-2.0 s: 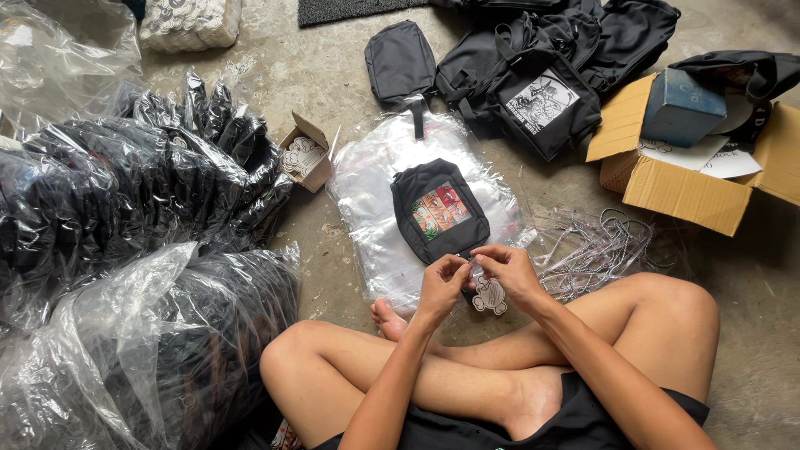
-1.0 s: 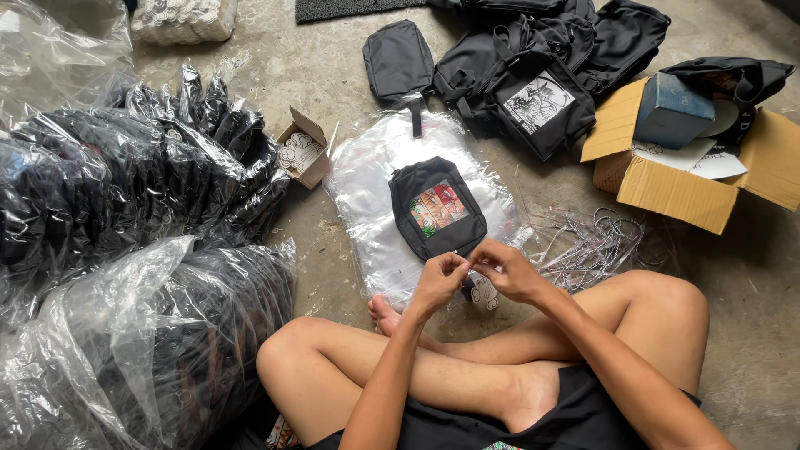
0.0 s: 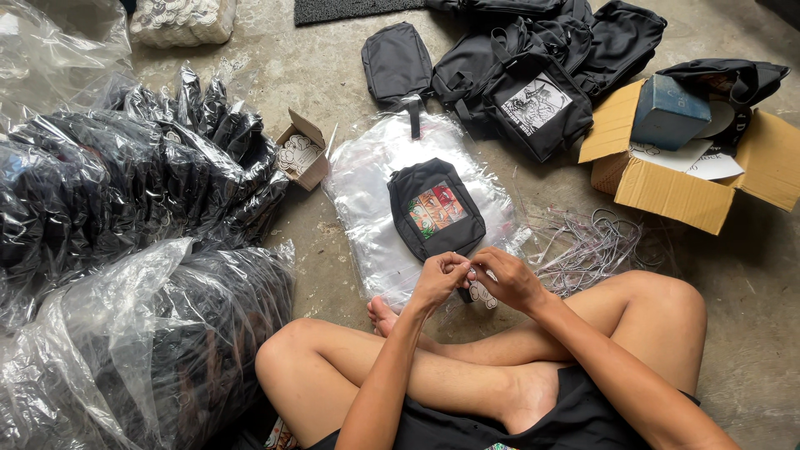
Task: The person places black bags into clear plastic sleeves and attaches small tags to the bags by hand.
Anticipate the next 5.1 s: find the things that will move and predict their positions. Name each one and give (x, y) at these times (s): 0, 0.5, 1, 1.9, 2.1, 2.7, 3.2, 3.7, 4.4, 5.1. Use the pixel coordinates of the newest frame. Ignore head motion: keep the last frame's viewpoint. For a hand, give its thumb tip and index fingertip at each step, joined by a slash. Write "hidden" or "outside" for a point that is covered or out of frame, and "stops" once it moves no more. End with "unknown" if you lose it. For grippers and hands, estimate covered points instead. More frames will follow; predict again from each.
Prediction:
skull and crossbones tag with string: (482, 291) (487, 288) (485, 288) (484, 288) (485, 289) (486, 289) (487, 290) (486, 288) (485, 287) (456, 235)
left hand: (469, 264)/(472, 263) (461, 262)/(462, 267) (470, 261)/(473, 260) (466, 263)/(468, 263) (469, 267)/(470, 268) (470, 271)/(470, 271) (469, 266)/(471, 267) (467, 268)/(468, 269) (462, 270)/(462, 270) (469, 284)/(449, 273)
right hand: (474, 266)/(471, 264) (479, 267)/(479, 265) (472, 259)/(472, 264) (471, 263)/(467, 256) (475, 266)/(474, 265) (477, 268)/(477, 266) (475, 269)/(473, 265) (482, 264)/(482, 264) (483, 285)/(481, 260) (474, 239)/(467, 234)

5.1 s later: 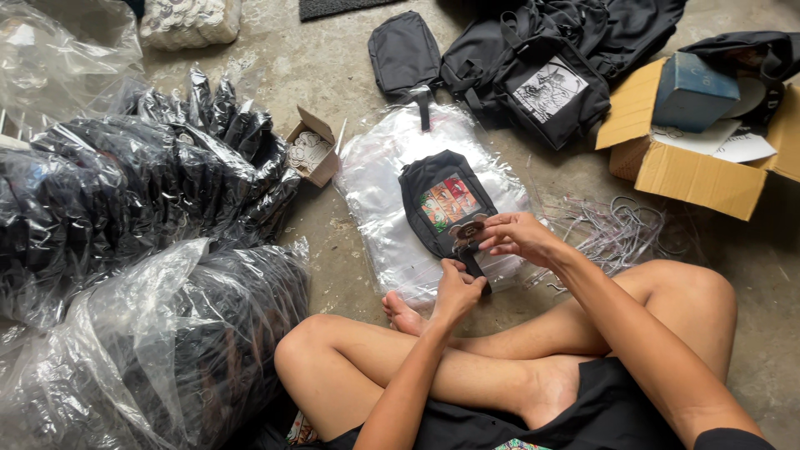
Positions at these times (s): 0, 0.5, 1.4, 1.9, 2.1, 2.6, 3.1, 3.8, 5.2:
black pouch with colorful patch: (448, 204) (444, 204) (465, 200) (465, 200) (465, 200) (465, 200) (465, 200) (465, 200) (449, 202)
skull and crossbones tag with string: (470, 230) (443, 209) (463, 208) (463, 208) (463, 208) (463, 208) (463, 208) (463, 208) (446, 212)
round black globe sticker: hidden hidden hidden hidden (724, 137) (696, 138) (703, 143) (717, 153) (440, 184)
white paper sheet: (710, 141) (710, 141) (710, 141) (705, 130) (716, 119) (682, 127) (672, 131) (708, 148) (708, 148)
left hand: (484, 279)/(463, 268) (485, 280)/(477, 281) (715, 196)/(725, 166) (705, 194)/(725, 151) (696, 193)/(718, 153) (692, 200)/(714, 158) (688, 199)/(713, 157) (691, 131)/(672, 171) (442, 232)/(419, 233)
right hand: (488, 233)/(481, 229) (459, 204)/(460, 201) (740, 172)/(747, 156) (748, 156)/(729, 137) (748, 161)/(724, 133) (713, 149)/(719, 141) (699, 153)/(712, 143) (738, 158)/(730, 152) (452, 203)/(492, 182)

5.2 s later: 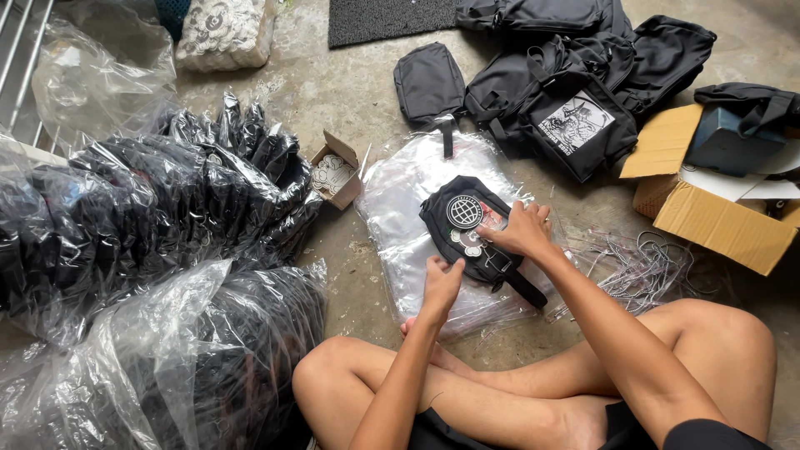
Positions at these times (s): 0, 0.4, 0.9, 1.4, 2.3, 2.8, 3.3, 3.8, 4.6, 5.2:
black pouch with colorful patch: (471, 230) (474, 234) (518, 290) (573, 370) (602, 319) (631, 310) (660, 300) (681, 303) (679, 304) (691, 305)
skull and crossbones tag with string: (469, 240) (478, 247) (506, 300) (548, 366) (584, 301) (613, 288) (643, 276) (664, 278) (661, 279) (673, 280)
round black globe sticker: (464, 211) (468, 212) (520, 262) (591, 346) (624, 328) (654, 320) (685, 313) (706, 320) (701, 320) (714, 323)
left hand: (464, 259)/(440, 258) (463, 228)/(463, 246) (512, 272)/(498, 288) (591, 355)/(559, 345) (463, 286)/(454, 280) (455, 267)/(454, 263) (478, 261)/(456, 250) (466, 283)/(444, 242) (485, 292)/(462, 242) (469, 283)/(479, 261)
right hand: (475, 231)/(516, 211) (489, 240)/(517, 228) (562, 269)/(567, 249) (595, 354)/(580, 324) (630, 330)/(630, 314) (659, 321)/(656, 303) (689, 315)/(690, 288) (711, 322)/(723, 287) (708, 322)/(724, 283) (719, 324)/(715, 296)

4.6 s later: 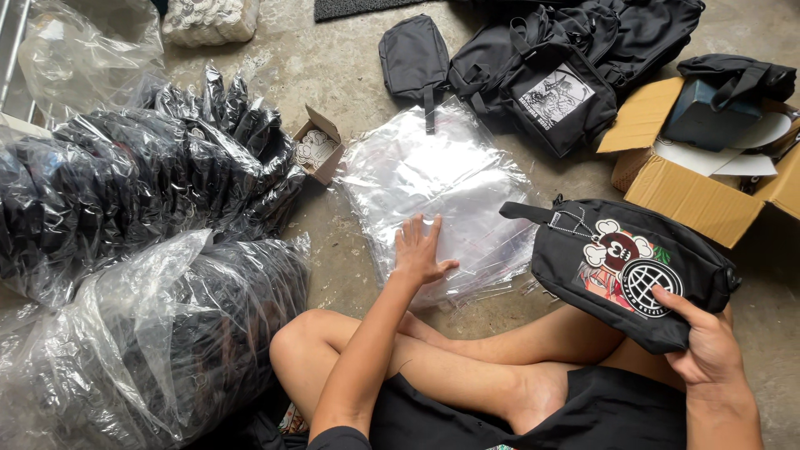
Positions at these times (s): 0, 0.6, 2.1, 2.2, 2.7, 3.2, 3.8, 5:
black pouch with colorful patch: (631, 273) (644, 274) (649, 271) (651, 272) (656, 273) (653, 274) (625, 269) (669, 278)
skull and crossbones tag with string: (616, 249) (629, 250) (636, 246) (636, 246) (642, 247) (637, 250) (612, 248) (657, 253)
round black globe sticker: (650, 288) (663, 291) (670, 288) (670, 287) (673, 288) (670, 290) (644, 286) (689, 299)
clear plastic sleeve: (438, 202) (439, 203) (438, 199) (439, 198) (446, 192) (505, 19) (410, 82) (410, 82)
left hand: (458, 264)/(438, 216) (444, 256)/(454, 235) (434, 224)/(441, 232) (455, 217)/(436, 227) (447, 190)/(452, 196) (501, 39)/(504, 30) (472, 239)/(442, 213) (435, 203)/(426, 196)
right hand: (655, 289)/(675, 253) (667, 291)/(668, 265) (674, 289)/(676, 262) (673, 290)/(676, 261) (678, 289)/(681, 260) (675, 292)/(675, 265) (648, 286)/(649, 258) (694, 301)/(691, 269)

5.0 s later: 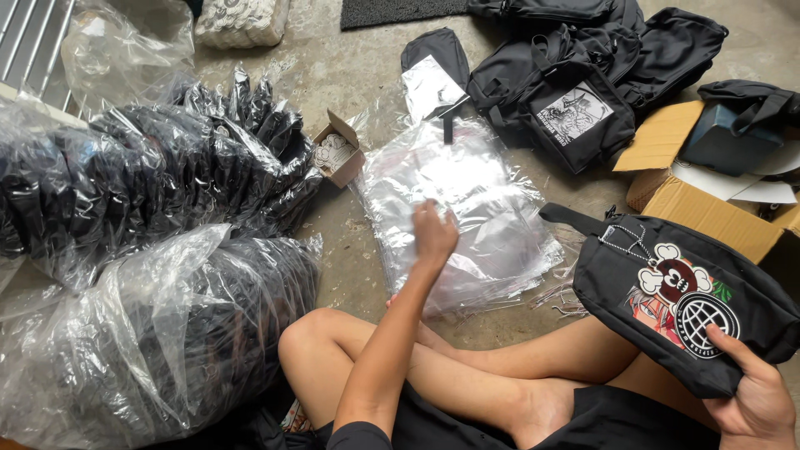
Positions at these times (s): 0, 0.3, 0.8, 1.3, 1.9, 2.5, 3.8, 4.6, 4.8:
black pouch with colorful patch: (685, 302) (674, 300) (694, 307) (674, 299) (652, 302) (617, 306) (545, 254) (489, 227) (507, 228)
skull and crossbones tag with string: (674, 276) (661, 273) (682, 280) (661, 273) (638, 276) (605, 283) (536, 231) (476, 216) (502, 218)
round black globe sticker: (705, 325) (694, 320) (715, 329) (694, 320) (671, 322) (638, 323) (542, 268) (484, 242) (510, 250)
clear plastic sleeve: (456, 219) (457, 213) (464, 213) (463, 216) (458, 221) (458, 214) (481, 214) stops
left hand: (450, 214)/(441, 205) (467, 227)/(449, 244) (464, 224)/(458, 225) (441, 218)/(432, 223) (443, 244)/(446, 259) (446, 228)/(430, 229) (493, 245)/(502, 240) (514, 263)/(528, 254) (508, 264)/(506, 250)
right hand: (710, 327)/(709, 295) (697, 324)/(697, 295) (719, 333)/(719, 304) (700, 323)/(701, 291) (676, 322)/(699, 288) (644, 325)/(640, 301) (543, 268)/(560, 267) (507, 252)/(519, 253) (509, 256)/(521, 255)

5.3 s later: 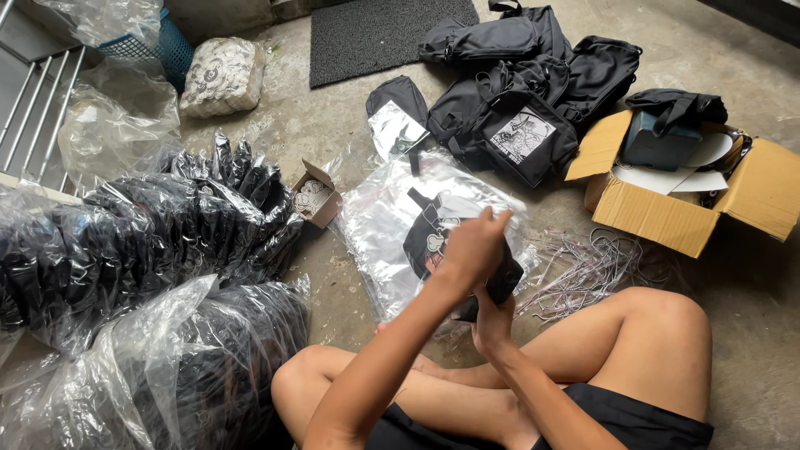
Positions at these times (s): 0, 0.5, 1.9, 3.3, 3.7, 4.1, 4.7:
black pouch with colorful patch: (460, 250) (475, 241) (442, 204) (435, 212) (438, 211) (452, 205) (437, 202)
skull and crossbones tag with string: (439, 239) (468, 226) (442, 196) (432, 200) (440, 204) (460, 194) (444, 187)
round black globe sticker: (480, 265) (476, 265) (435, 217) (423, 221) (429, 223) (455, 210) (444, 201)
clear plastic sleeve: (452, 228) (456, 228) (432, 224) (431, 225) (440, 222) (448, 226) (435, 231)
left hand: (496, 237)/(509, 215) (469, 315)/(423, 272) (405, 305)/(403, 293) (412, 312)/(409, 267) (497, 265)/(500, 266) (434, 306)/(398, 261) (390, 309)/(389, 291)
right hand: (477, 278)/(480, 276) (489, 263)/(487, 264) (445, 241)/(447, 244) (450, 235)/(461, 247) (455, 232)/(463, 241) (470, 228)/(454, 248) (456, 251)/(454, 252)

